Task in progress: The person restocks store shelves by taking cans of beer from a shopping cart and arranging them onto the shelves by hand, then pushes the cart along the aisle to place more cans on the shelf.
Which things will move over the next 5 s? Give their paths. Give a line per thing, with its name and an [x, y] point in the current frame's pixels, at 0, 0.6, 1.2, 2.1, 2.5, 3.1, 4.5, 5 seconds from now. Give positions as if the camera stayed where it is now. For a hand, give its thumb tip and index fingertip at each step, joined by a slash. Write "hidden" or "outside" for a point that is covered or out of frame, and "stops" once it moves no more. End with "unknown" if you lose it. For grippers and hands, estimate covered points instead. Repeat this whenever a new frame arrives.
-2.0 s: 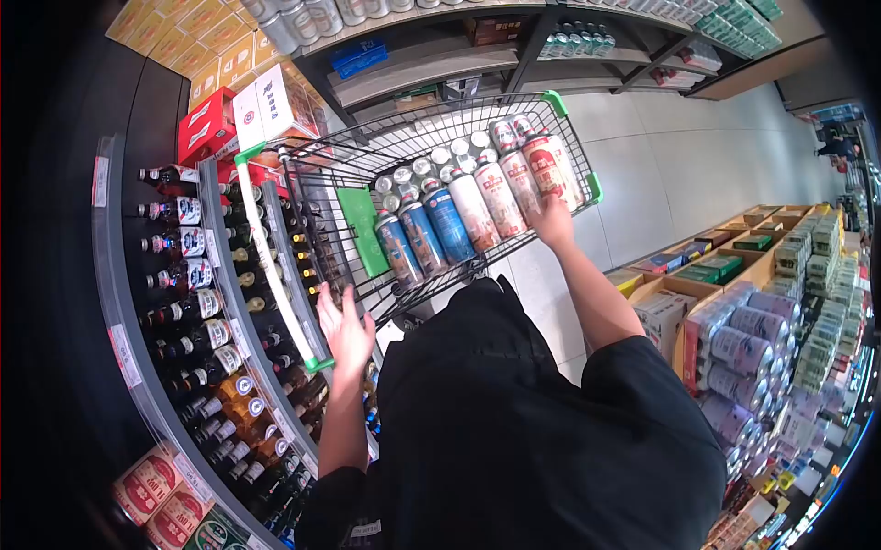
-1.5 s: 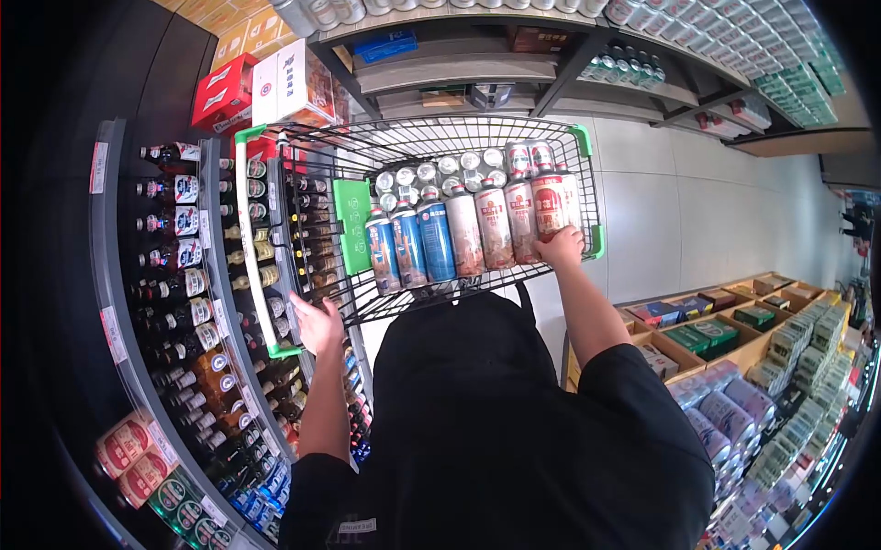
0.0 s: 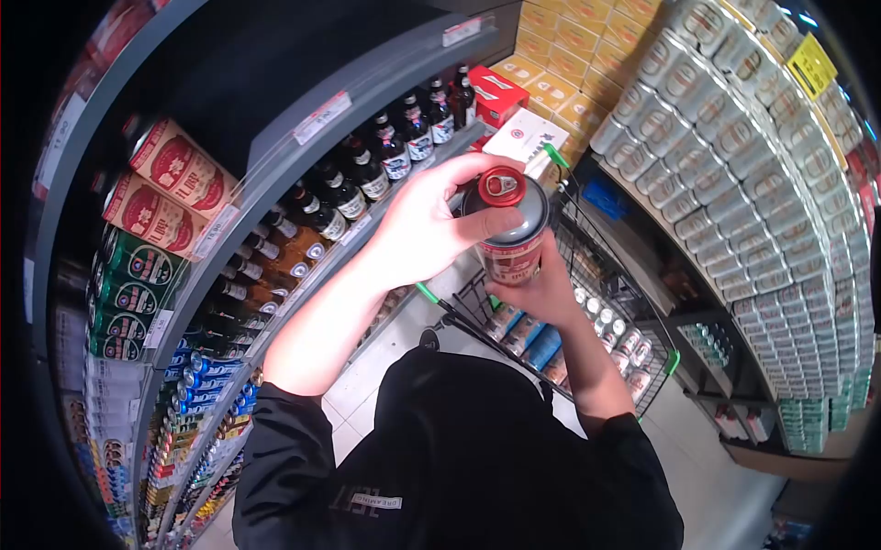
red and tan beer can: [508, 228] [277, 67] [230, 99] [226, 125] [235, 136] [233, 134] [218, 128] [218, 128]
left hand: [513, 223]/[516, 174] [217, 93]/[199, 34] [182, 108]/[166, 54] [181, 105]/[175, 74] [203, 92]/[190, 62] [196, 88]/[192, 68] [534, 337]/[533, 331] [567, 346]/[563, 342]
right hand: [491, 286]/[517, 222] [285, 124]/[285, 60] [237, 165]/[235, 113] [229, 172]/[238, 126] [224, 168]/[251, 119] [217, 163]/[242, 115] [600, 387]/[614, 392] [588, 387]/[602, 394]

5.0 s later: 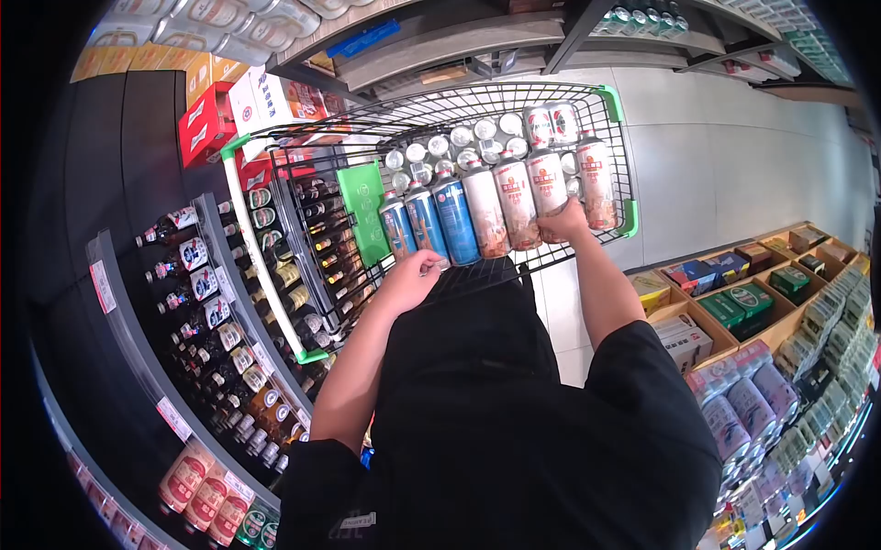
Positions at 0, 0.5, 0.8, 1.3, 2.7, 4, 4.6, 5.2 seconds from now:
white beer can with red cap: [549, 190] [545, 193] [515, 225] [432, 244] [222, 485] [222, 513] [216, 509] [165, 498]
white beer can with red cap: [518, 205] [518, 205] [518, 204] [518, 202] [153, 441] [155, 458] [156, 458] [165, 458]
left hand: [438, 268]/[436, 260] [478, 250]/[476, 240] [522, 231]/[510, 210] [435, 238]/[433, 223] [243, 494]/[214, 473] [231, 518]/[211, 502] [224, 512]/[207, 498] [185, 493]/[157, 484]
right hand: [540, 223]/[568, 204] [545, 225]/[554, 207] [515, 271]/[520, 222] [509, 210]/[539, 197] [194, 464]/[155, 446] [173, 470]/[153, 453] [177, 472]/[153, 450] [196, 524]/[157, 499]

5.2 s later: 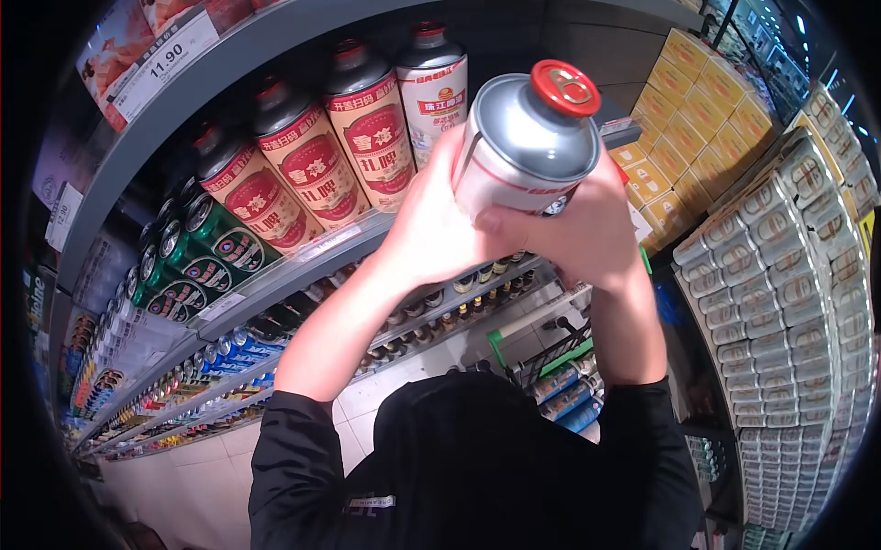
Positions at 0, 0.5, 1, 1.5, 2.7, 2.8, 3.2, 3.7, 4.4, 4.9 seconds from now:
white beer can with red cap: [520, 158] [548, 84] [513, 85] [504, 92] [496, 98] [496, 99] [495, 97] [481, 80] [470, 79] hidden
left hand: [525, 230]/[490, 121] [522, 97]/[549, 27] [506, 47]/[541, 7] [490, 39]/[511, 5] [498, 26]/[493, 18] [496, 27]/[491, 18] [473, 66]/[461, 11] [437, 95]/[446, 43] [435, 93]/[438, 8] [434, 93]/[433, 17]
right hand: [481, 231]/[515, 123] [513, 122]/[556, 28] [498, 100]/[517, 40] [490, 92]/[505, 53] [483, 96]/[490, 72] [483, 96]/[489, 72] [487, 117]/[502, 59] [471, 105]/[480, 54] [477, 54]/[470, 40] [439, 18]/[431, 26]

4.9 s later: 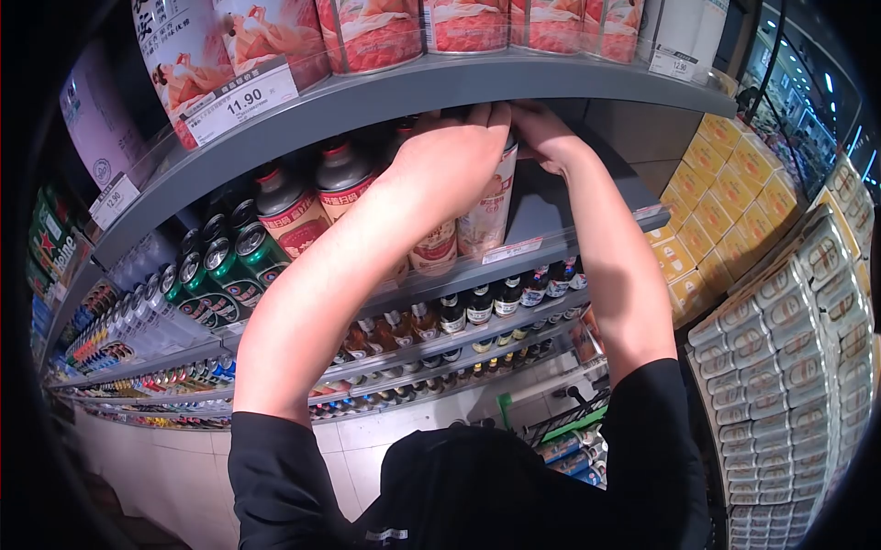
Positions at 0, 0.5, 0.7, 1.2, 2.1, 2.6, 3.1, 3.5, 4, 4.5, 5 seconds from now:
left hand: [485, 179]/[493, 105] [487, 177]/[494, 102] [488, 177]/[494, 103] [486, 179]/[494, 106] [495, 175]/[512, 123] [493, 189]/[516, 149] [494, 186]/[516, 150] [501, 187]/[508, 152] [522, 257]/[550, 207] [570, 464]/[580, 457] [549, 493]/[551, 480]
right hand: [496, 100]/[488, 103] [485, 105]/[470, 104] [485, 105]/[471, 103] [487, 100]/[468, 114] [463, 96]/[457, 101] [451, 105]/[453, 108] [455, 104]/[453, 109] [459, 101]/[458, 105] [538, 138]/[533, 132] [596, 481]/[591, 488] outside

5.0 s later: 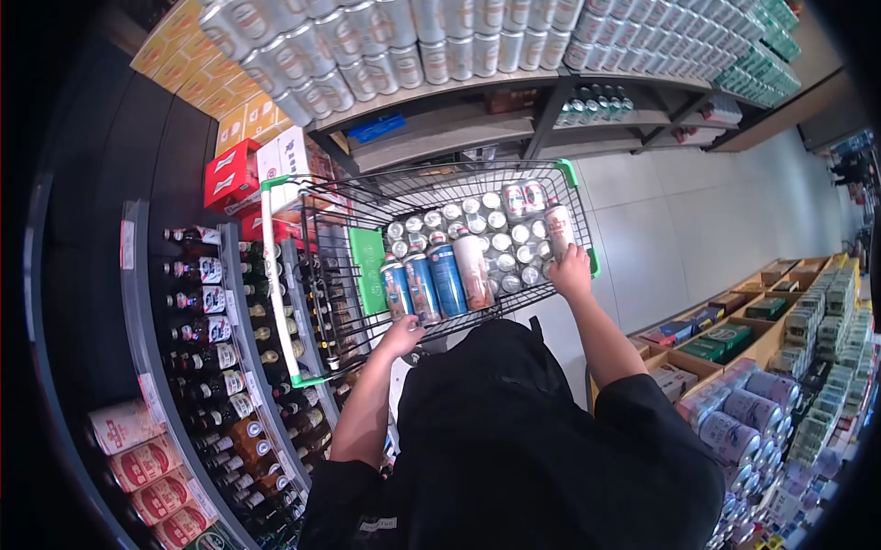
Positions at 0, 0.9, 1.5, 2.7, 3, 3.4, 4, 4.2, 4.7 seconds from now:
white beer can with red cap: [560, 231] [564, 223] [516, 223] [247, 372] [167, 433] [139, 514] hidden hidden hidden
white beer can with red cap: [474, 272] [474, 272] [474, 272] [436, 254] [288, 287] [105, 372] [92, 376] [98, 367] [105, 369]
left hand: [424, 331]/[416, 320] [430, 331]/[424, 327] [509, 251]/[490, 245] [319, 365]/[295, 336] [248, 402]/[222, 360] [197, 464]/[168, 438] [200, 514]/[179, 499] [199, 509]/[180, 499] [179, 493]/[165, 482]
right hand: [556, 264]/[570, 249] [553, 259]/[577, 250] [513, 279]/[518, 261] [426, 275]/[432, 232] [286, 328]/[279, 267] [130, 407]/[102, 370] [106, 397]/[77, 360] [106, 390]/[83, 347] [109, 396]/[89, 347]

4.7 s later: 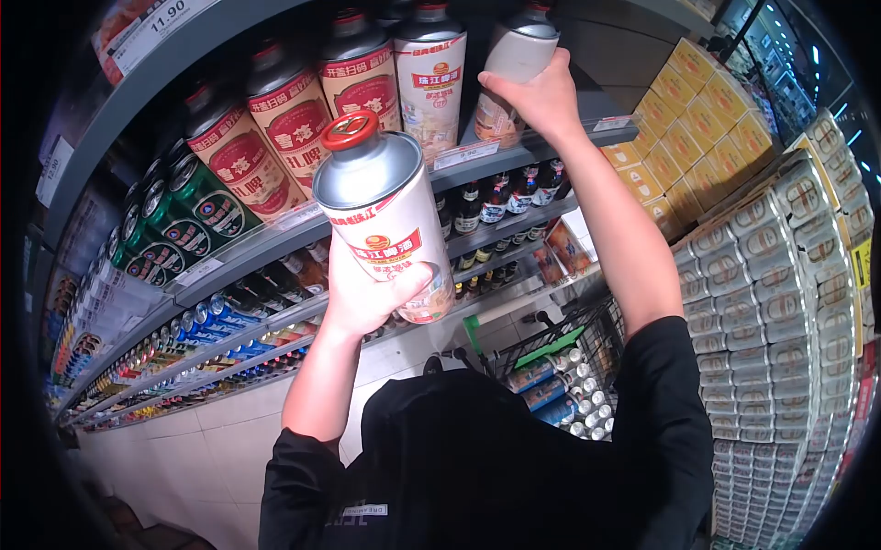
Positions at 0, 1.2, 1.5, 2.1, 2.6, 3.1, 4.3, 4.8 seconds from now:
white beer can with red cap: [387, 223] [424, 168] [414, 173] [408, 176] [405, 179] [412, 178] [568, 68] [545, 72]
white beer can with red cap: [513, 80] [498, 81] [500, 82] [497, 84] [494, 85] [494, 85] [523, 82] [514, 82]
left hand: [429, 272]/[395, 201] [470, 209]/[422, 140] [459, 215]/[414, 147] [452, 219]/[408, 150] [449, 222]/[405, 152] [456, 222]/[410, 149] [535, 36]/outside [531, 53]/[516, 7]
right hand: [484, 80]/[542, 56] [493, 37]/[507, 10] [496, 32]/[513, 2] [484, 33]/[495, 9] [476, 25]/[496, 13] [489, 12]/[517, 10] [544, 101]/[572, 57] [530, 104]/[540, 59]

